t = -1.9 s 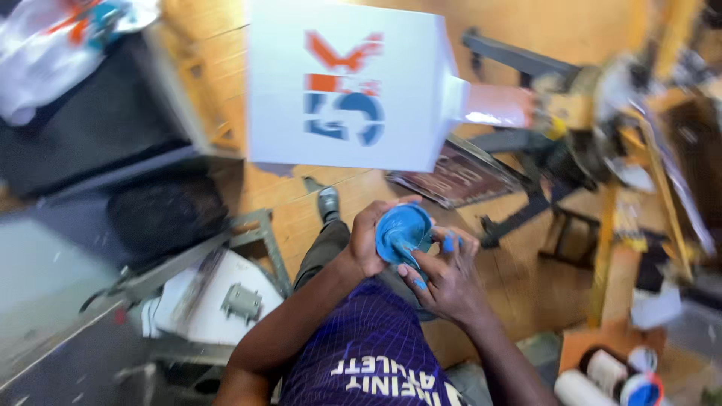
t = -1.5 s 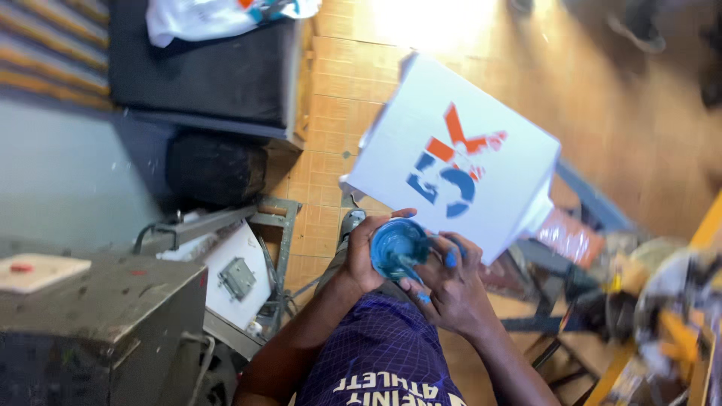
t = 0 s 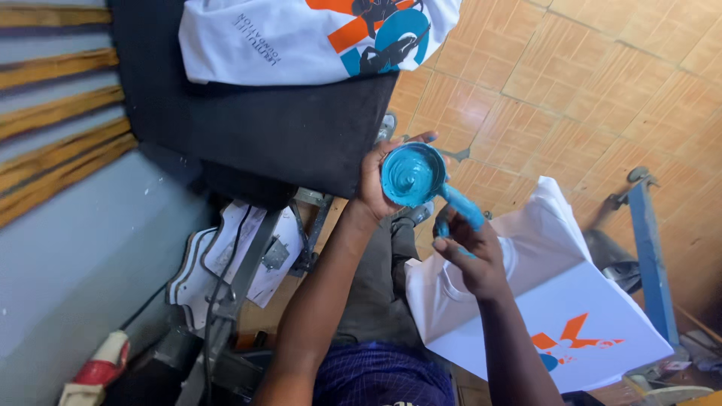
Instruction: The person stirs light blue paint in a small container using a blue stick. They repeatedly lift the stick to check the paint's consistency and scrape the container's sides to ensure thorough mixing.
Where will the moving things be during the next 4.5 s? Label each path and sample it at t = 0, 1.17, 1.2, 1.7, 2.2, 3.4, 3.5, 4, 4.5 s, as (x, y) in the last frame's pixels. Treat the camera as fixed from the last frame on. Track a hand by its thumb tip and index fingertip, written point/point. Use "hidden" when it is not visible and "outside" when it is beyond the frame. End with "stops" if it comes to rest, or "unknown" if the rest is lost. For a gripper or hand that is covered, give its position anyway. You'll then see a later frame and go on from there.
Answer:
small container of light blue paint: (412, 175) (424, 137) (424, 136) (423, 131) (420, 129) (421, 107) (420, 107) stops
left hand: (399, 142)/(435, 134) (420, 107)/(444, 106) (421, 107)/(445, 106) (427, 101)/(449, 105) (427, 101)/(448, 103) (413, 81)/(444, 86) (412, 80)/(444, 86) (408, 77)/(440, 83) (406, 77)/(437, 82)
right hand: (436, 241)/(445, 190) (454, 64)/(424, 28) (452, 63)/(423, 27) (443, 62)/(422, 26) (440, 79)/(429, 41) (448, 164)/(446, 130) (448, 165)/(446, 130) (442, 173)/(443, 139) (436, 170)/(436, 133)

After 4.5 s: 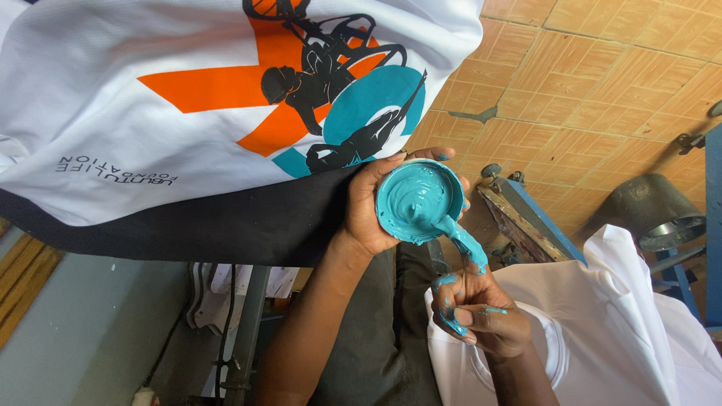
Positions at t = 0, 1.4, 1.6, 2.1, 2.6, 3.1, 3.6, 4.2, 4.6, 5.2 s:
small container of light blue paint: (419, 201) (416, 193) (427, 186) (448, 147) (454, 142) (455, 143) (454, 143) (460, 143) (459, 147) (456, 148)
left hand: (400, 157)/(451, 156) (393, 148)/(451, 147) (402, 141)/(455, 140) (415, 102)/(476, 96) (428, 99)/(484, 94) (430, 102)/(485, 94) (430, 102)/(485, 95) (438, 104)/(488, 95) (439, 106)/(487, 97) (437, 114)/(482, 98)
right hand: (456, 316)/(454, 243) (456, 320)/(450, 236) (460, 318)/(452, 237) (482, 297)/(477, 198) (474, 286)/(473, 193) (462, 280)/(470, 202) (465, 277)/(468, 200) (421, 231)/(423, 205) (416, 230)/(420, 208) (427, 249)/(431, 236)

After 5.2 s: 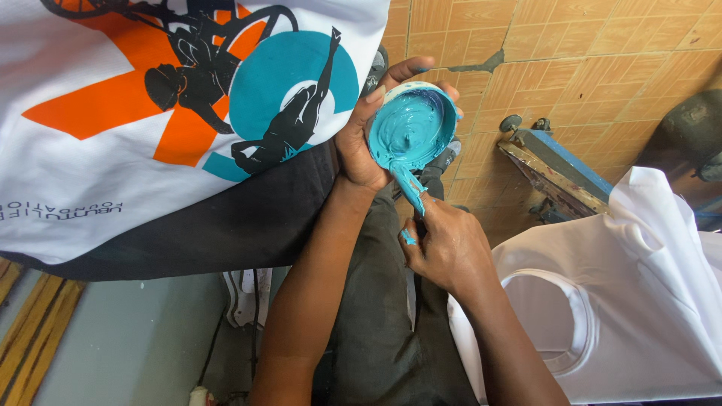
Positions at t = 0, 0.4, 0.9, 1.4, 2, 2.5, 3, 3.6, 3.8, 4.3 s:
small container of light blue paint: (411, 127) (414, 128) (432, 149) (418, 150) (415, 146) (425, 154) (410, 154) (405, 152) (398, 151) (399, 157)
left hand: (379, 95)/(430, 65) (378, 95)/(436, 67) (396, 114)/(460, 86) (381, 113)/(444, 85) (392, 121)/(440, 81) (403, 128)/(448, 93) (377, 124)/(433, 90) (376, 117)/(428, 97) (368, 114)/(422, 94) (371, 121)/(422, 101)
right hand: (415, 233)/(417, 219) (410, 245)/(417, 177) (411, 260)/(427, 185) (416, 274)/(432, 196) (416, 219)/(428, 167) (397, 244)/(393, 182) (419, 233)/(423, 174) (405, 228)/(405, 184) (409, 231)/(410, 177) (414, 228)/(411, 177)

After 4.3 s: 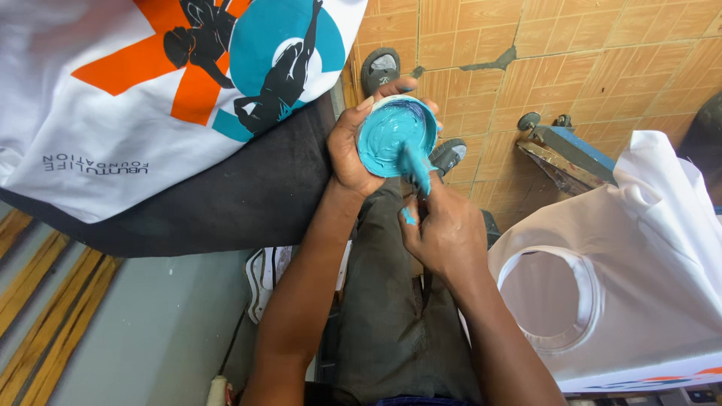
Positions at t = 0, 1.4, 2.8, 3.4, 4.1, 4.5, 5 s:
small container of light blue paint: (396, 136) (415, 131) (519, 362) outside outside outside outside
left hand: (369, 104)/(415, 85) (382, 97)/(426, 68) (493, 341)/(558, 294) outside outside outside outside
right hand: (416, 207)/(411, 159) (413, 228)/(409, 188) (443, 400)/(458, 382) outside outside outside outside

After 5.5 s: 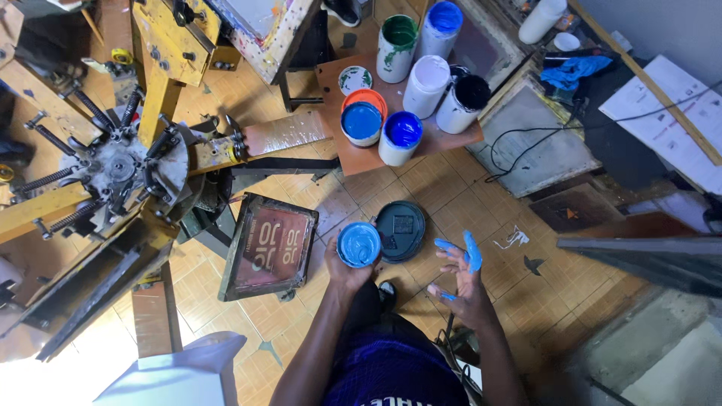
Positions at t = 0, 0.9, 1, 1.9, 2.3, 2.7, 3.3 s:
small container of light blue paint: (359, 245) (359, 216) (371, 216) (358, 266) (357, 263) (353, 256) (386, 280)
left hand: (340, 232)/(360, 224) (336, 201)/(361, 185) (343, 204)/(366, 185) (327, 269)/(340, 235) (324, 262)/(341, 231) (324, 258)/(339, 227) (367, 290)/(367, 267)
right hand: (427, 291)/(461, 239) (401, 221)/(401, 155) (415, 214)/(403, 153) (400, 251)/(368, 202) (394, 252)/(364, 202) (415, 232)/(390, 179) (422, 234)/(410, 225)

